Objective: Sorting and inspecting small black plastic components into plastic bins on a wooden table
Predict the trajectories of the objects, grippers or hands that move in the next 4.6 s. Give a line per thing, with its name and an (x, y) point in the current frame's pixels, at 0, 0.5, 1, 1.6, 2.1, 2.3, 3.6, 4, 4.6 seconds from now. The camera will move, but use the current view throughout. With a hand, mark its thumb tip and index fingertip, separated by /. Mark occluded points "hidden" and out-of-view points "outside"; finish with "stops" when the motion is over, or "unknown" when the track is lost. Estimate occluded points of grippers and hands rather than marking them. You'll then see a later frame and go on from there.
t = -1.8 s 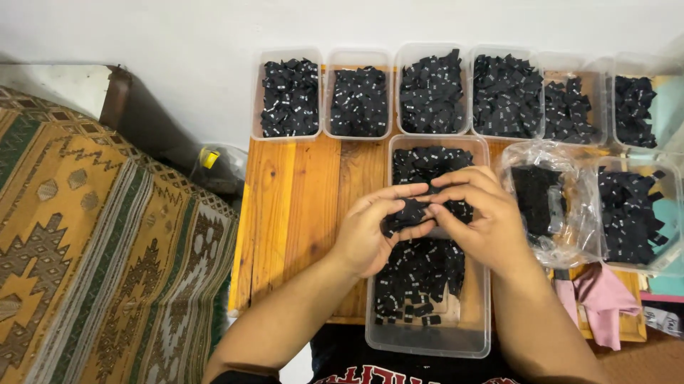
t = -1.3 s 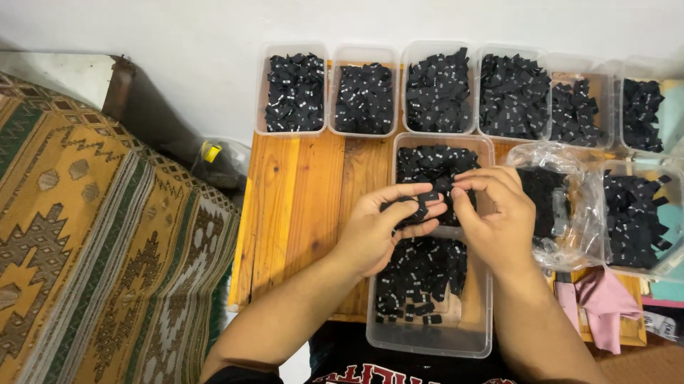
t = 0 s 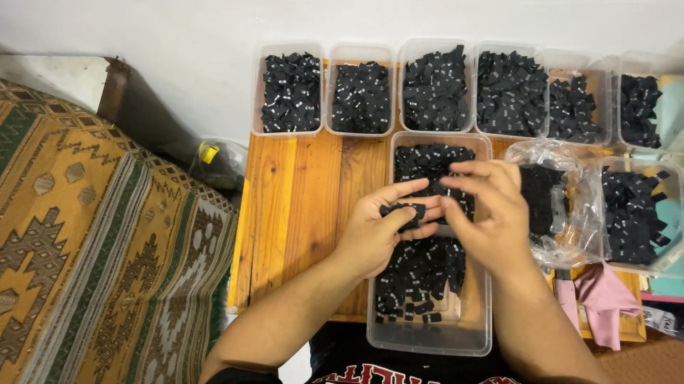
left hand: (419, 210)/(429, 181) (418, 213)/(425, 177) (417, 212)/(424, 172) (408, 204)/(427, 178) (403, 202)/(424, 174) (403, 203)/(424, 175) (407, 226)/(434, 189) (422, 217)/(438, 196) (420, 207)/(433, 196)
right hand: (446, 194)/(443, 182) (435, 205)/(434, 203) (429, 210)/(432, 205) (438, 200)/(445, 201) (425, 210)/(426, 203) (433, 203)/(435, 203) (425, 209)/(426, 211) (430, 204)/(432, 206) (442, 196)/(442, 201)

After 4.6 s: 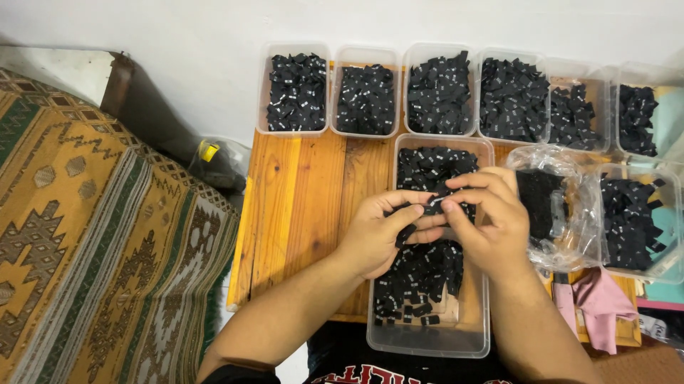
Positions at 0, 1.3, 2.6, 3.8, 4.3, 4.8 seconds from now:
left hand: (424, 208)/(437, 197) (420, 212)/(433, 188) (406, 204)/(431, 186) (417, 211)/(440, 190) (422, 222)/(436, 184) (422, 208)/(434, 181)
right hand: (446, 197)/(446, 202) (432, 206)/(436, 195) (453, 186)/(455, 186) (419, 225)/(432, 205) (436, 202)/(434, 198) (453, 191)/(451, 189)

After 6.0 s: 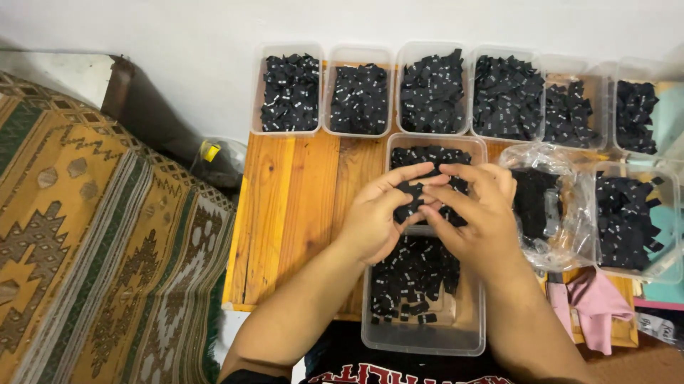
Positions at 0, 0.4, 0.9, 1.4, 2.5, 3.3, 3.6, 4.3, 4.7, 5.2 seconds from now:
handful of small black tags: (408, 201) (409, 204) (406, 203) (411, 201) (414, 207) (410, 207) (410, 208) (410, 208) (423, 209) (421, 209)
left hand: (411, 198)/(430, 166) (411, 198)/(431, 168) (405, 200)/(427, 169) (407, 204)/(432, 176) (417, 204)/(437, 175) (413, 201)/(432, 169) (415, 204)/(428, 163) (416, 203)/(436, 180) (426, 210)/(443, 178) (427, 209)/(446, 180)
right hand: (425, 201)/(429, 188) (430, 199)/(433, 200) (411, 220)/(411, 209) (424, 205)/(433, 207) (428, 199)/(429, 182) (457, 180)/(462, 186) (430, 199)/(433, 190) (448, 190)/(447, 184) (436, 201)/(438, 197) (460, 181)/(459, 188)

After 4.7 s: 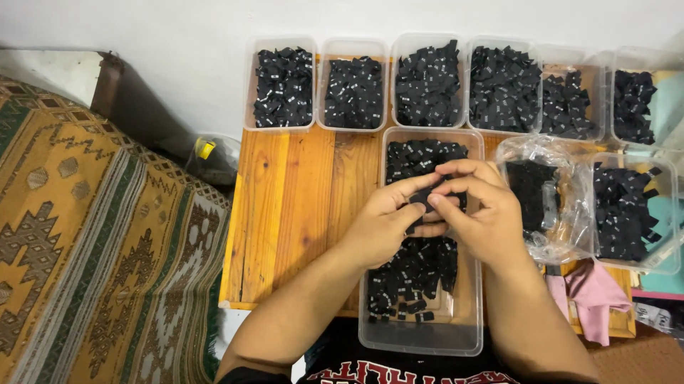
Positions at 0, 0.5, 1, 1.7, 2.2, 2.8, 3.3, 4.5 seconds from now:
handful of small black tags: (420, 204) (417, 204) (419, 202) (413, 209) (403, 201) (395, 195) (414, 211) (409, 199)
left hand: (423, 205)/(440, 172) (424, 204)/(443, 174) (426, 205)/(437, 166) (426, 207)/(434, 168) (406, 197)/(427, 167) (400, 189)/(418, 161) (418, 210)/(421, 157) (408, 205)/(417, 155)
right hand: (433, 196)/(435, 192) (457, 175)/(456, 182) (434, 193)/(437, 191) (443, 187)/(444, 191) (404, 225)/(405, 213) (446, 181)/(455, 182) (423, 203)/(418, 191) (423, 203)/(427, 201)

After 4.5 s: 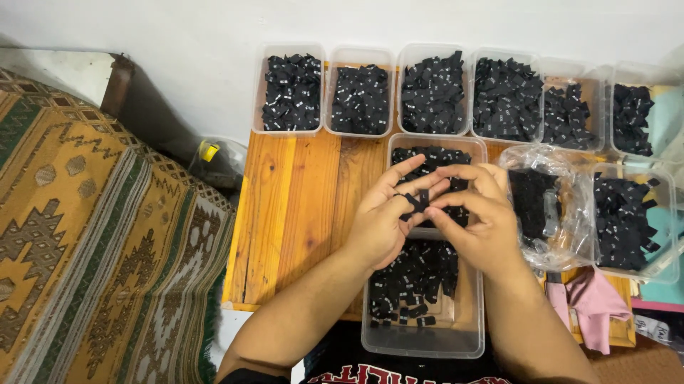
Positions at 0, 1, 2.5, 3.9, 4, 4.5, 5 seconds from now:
handful of small black tags: (414, 203) (411, 204) (418, 200) (411, 211) (412, 213) (396, 211) (405, 212)
right hand: (428, 208)/(432, 205) (435, 202)/(436, 199) (437, 198)/(439, 197) (424, 206)/(428, 190) (423, 207)/(422, 194) (447, 187)/(451, 186) (417, 214)/(421, 204)

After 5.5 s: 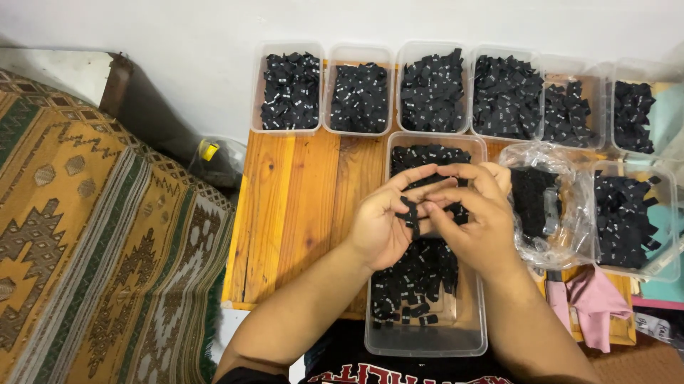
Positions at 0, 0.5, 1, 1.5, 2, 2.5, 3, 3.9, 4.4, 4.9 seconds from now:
handful of small black tags: (408, 214) (396, 208) (393, 201) (390, 198) (397, 203) (405, 209) (406, 201) (404, 211) (395, 207) (411, 219)
left hand: (406, 208)/(435, 170) (393, 194)/(419, 156) (405, 212)/(409, 150) (401, 208)/(405, 150) (387, 190)/(413, 149) (406, 203)/(429, 157) (407, 206)/(419, 156) (401, 214)/(426, 149) (374, 187)/(414, 144) (387, 186)/(423, 148)
right hand: (428, 199)/(429, 196) (453, 181)/(461, 187) (409, 214)/(418, 206) (434, 198)/(438, 202) (408, 220)/(411, 202) (424, 209)/(423, 209) (461, 186)/(464, 189) (424, 212)/(426, 208) (445, 190)/(453, 190) (416, 214)/(421, 207)

